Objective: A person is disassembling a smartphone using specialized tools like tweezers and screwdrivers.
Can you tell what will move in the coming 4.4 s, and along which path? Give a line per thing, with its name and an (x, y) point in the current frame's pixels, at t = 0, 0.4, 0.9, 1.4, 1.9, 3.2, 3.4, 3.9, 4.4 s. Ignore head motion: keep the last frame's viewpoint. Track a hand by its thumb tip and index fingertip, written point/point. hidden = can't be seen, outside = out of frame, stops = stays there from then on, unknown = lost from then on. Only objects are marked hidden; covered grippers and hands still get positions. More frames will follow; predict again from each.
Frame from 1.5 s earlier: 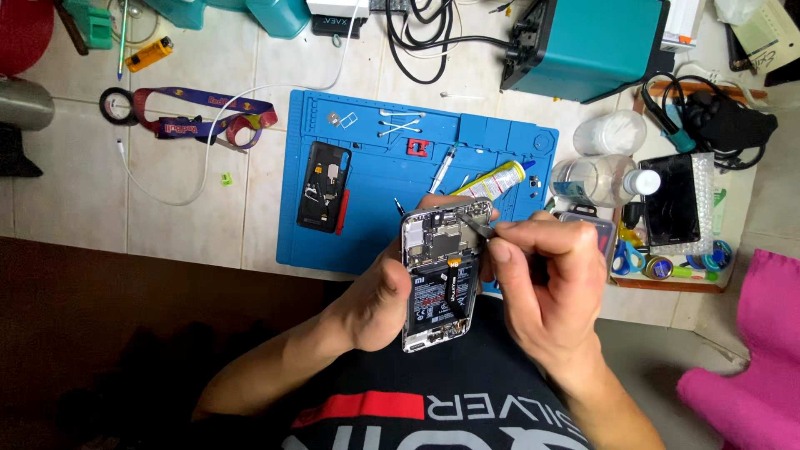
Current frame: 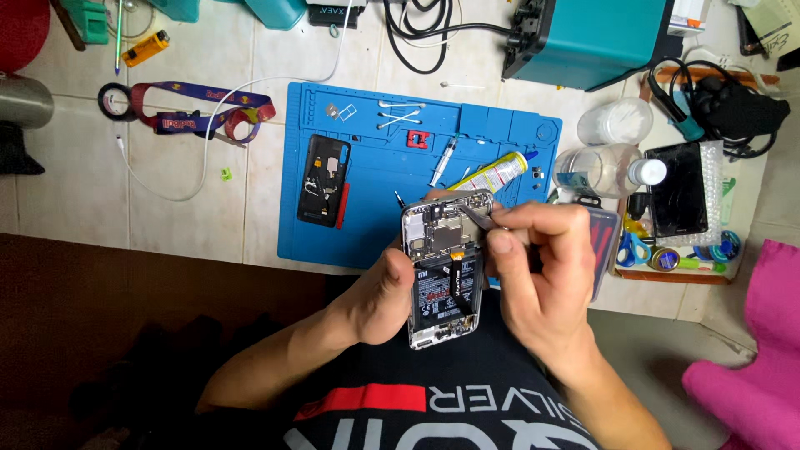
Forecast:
opened smartphone with exposed battery: (445, 270) (448, 271) (448, 270) (446, 265) (447, 265) (445, 252) (439, 251) (412, 221) (404, 217)
metal tweezers: (488, 225) (494, 224) (492, 222) (490, 218) (490, 219) (495, 218) (490, 219) (489, 186) hidden
left hand: (392, 256)/(485, 212) (402, 244)/(479, 213) (405, 241)/(477, 222) (411, 230)/(495, 243) (443, 231)/(490, 227) (436, 223)/(477, 184) (422, 220)/(472, 174) (344, 163)/(457, 156) (332, 153)/(452, 147)
right hand: (501, 237)/(512, 222) (486, 230)/(510, 220) (491, 229)/(501, 214) (487, 234)/(502, 219) (483, 222)/(495, 207) (490, 224)/(499, 209) (481, 223)/(494, 207) (492, 191)/(494, 180) (461, 212)/(470, 196)

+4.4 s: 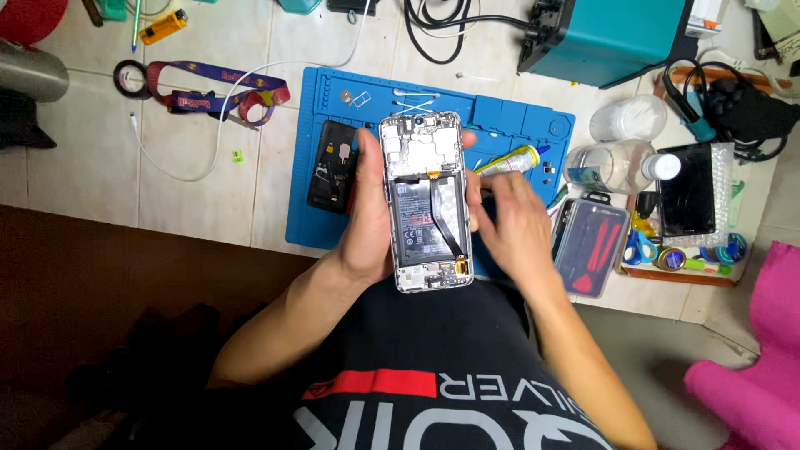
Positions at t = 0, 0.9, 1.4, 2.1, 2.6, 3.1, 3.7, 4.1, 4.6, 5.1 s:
opened smartphone with exposed battery: (426, 202) (444, 202) (447, 209) (438, 215) (433, 215) (432, 217) (430, 214) (416, 211) (415, 211) (410, 209)
left hand: (359, 135)/(476, 134) (392, 141)/(486, 142) (396, 188)/(492, 152) (402, 188)/(492, 162) (385, 133)/(490, 140) (385, 138)/(481, 129) (386, 160)/(465, 119) (354, 176)/(453, 101) (352, 166)/(463, 115) (401, 167)/(440, 178)
right hand: (473, 205)/(482, 188) (476, 270)/(458, 208) (490, 283)/(465, 237) (438, 268)/(444, 215) (474, 269)/(475, 224) (484, 257)/(484, 220) (472, 251)/(477, 241) (483, 280)/(483, 271) (475, 334)/(462, 294) (456, 238)/(461, 235)

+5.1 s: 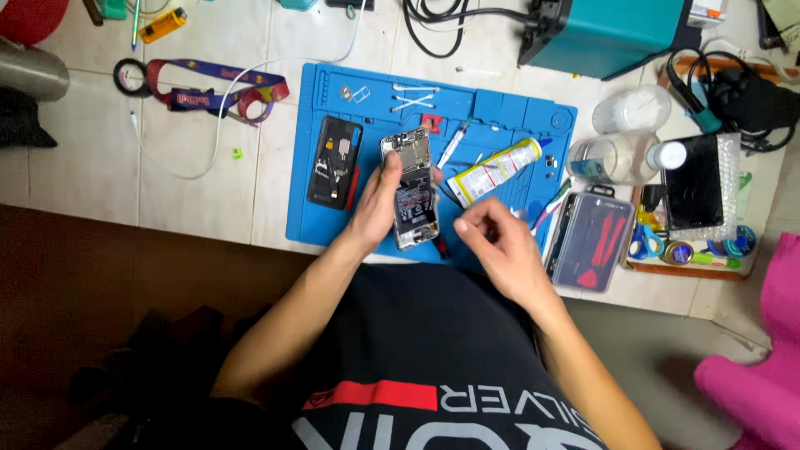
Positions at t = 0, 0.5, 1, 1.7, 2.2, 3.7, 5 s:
opened smartphone with exposed battery: (411, 189) (398, 214) (397, 204) (388, 195) (409, 179) stops
red and black precision screwdriver: (440, 245) (440, 245) (440, 245) (422, 197) (455, 218) (452, 229) (469, 230)
left hand: (403, 153)/(444, 166) (364, 166)/(427, 186) (392, 209)/(397, 188) (383, 213)/(386, 197) (384, 207)/(380, 190) (386, 221)/(387, 177) (398, 221)/(404, 179)
right hand: (460, 227)/(465, 225) (427, 230)/(421, 229) (423, 230)/(422, 224) (443, 221)/(457, 205) (467, 238)/(483, 229) (462, 250)/(478, 236) (560, 210)/(580, 204)

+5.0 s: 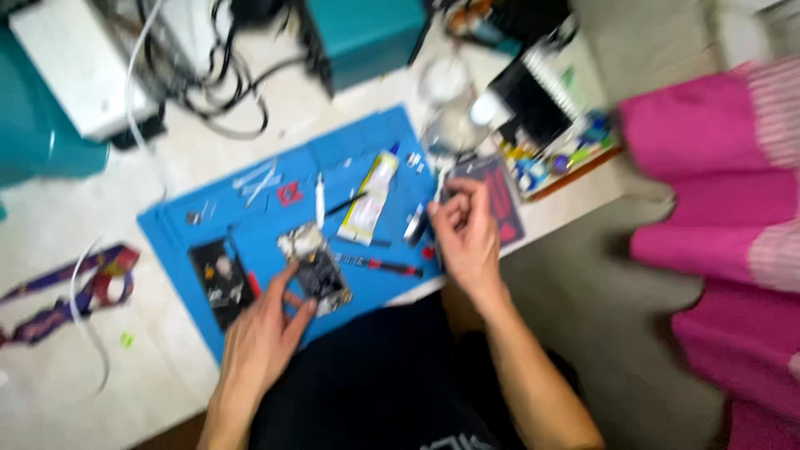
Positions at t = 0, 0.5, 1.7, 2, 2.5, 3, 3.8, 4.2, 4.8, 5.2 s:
clear plastic bottle with white cap: (458, 127) (454, 126) (313, 304) (311, 302) (311, 296) (311, 295) (358, 293) (412, 281) (433, 273) (440, 250)
left hand: (311, 304)/(294, 262) (311, 299)/(288, 258) (325, 342)/(281, 282) (318, 335)/(283, 285) (317, 334)/(286, 272) (331, 326)/(294, 268) (370, 324)/(345, 264) (416, 314)/(398, 257) (450, 303)/(418, 249) (463, 278)/(429, 225)
right hand: (434, 206)/(448, 190) (451, 156)/(481, 113) (292, 351)/(321, 311) (290, 341)/(323, 306) (282, 332)/(300, 306) (303, 336)/(309, 316) (358, 327)/(364, 300) (423, 320)/(435, 278) (452, 297)/(445, 270) (479, 270)/(463, 241)

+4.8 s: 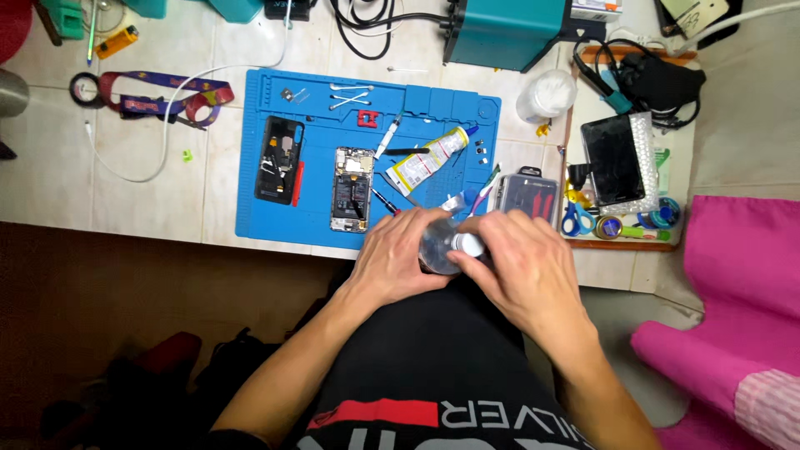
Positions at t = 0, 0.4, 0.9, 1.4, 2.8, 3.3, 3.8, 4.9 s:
clear plastic bottle with white cap: (448, 246) (466, 229) (468, 218) (473, 216) (459, 238) (474, 232) (522, 169) (538, 146)
left hand: (447, 277)/(448, 215) (470, 262)/(469, 198) (466, 250)/(474, 184) (471, 248)/(478, 186) (467, 275)/(471, 219) (485, 267)/(491, 210) (479, 222)/(480, 175) (483, 226)/(493, 203)
right hand: (453, 256)/(461, 232) (489, 244)/(491, 213) (473, 235)/(495, 206) (475, 230)/(494, 200) (463, 251)/(496, 239) (495, 254)/(494, 219) (512, 203)/(540, 185) (543, 155)/(569, 145)

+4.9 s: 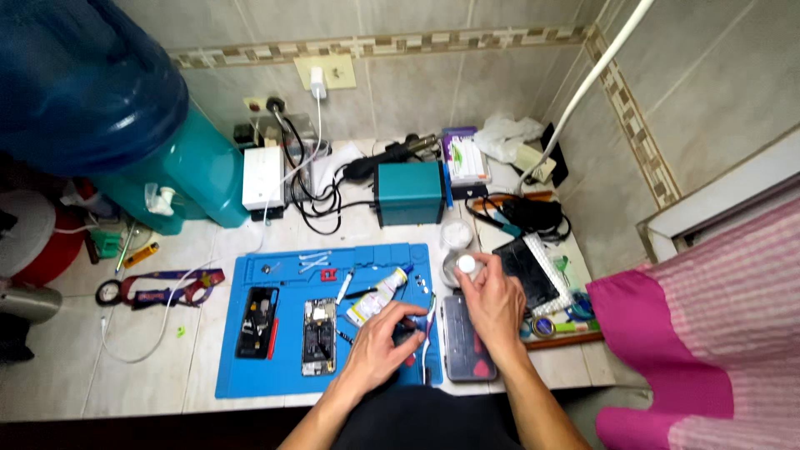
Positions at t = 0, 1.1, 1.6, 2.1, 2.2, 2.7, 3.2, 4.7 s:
left hand: (422, 334)/(426, 314) (395, 371)/(394, 351) (357, 365)/(360, 353) (300, 350)/(299, 334) (300, 351)/(297, 331) (294, 342)/(297, 331) (304, 342)/(307, 329) (298, 352)/(300, 340)
right hand: (458, 272)/(476, 262) (433, 328)/(448, 316) (377, 375)/(398, 390) (375, 371)/(387, 366) (369, 367)/(382, 363) (330, 361)/(341, 349) (330, 363)/(342, 347) (340, 313)/(338, 299)

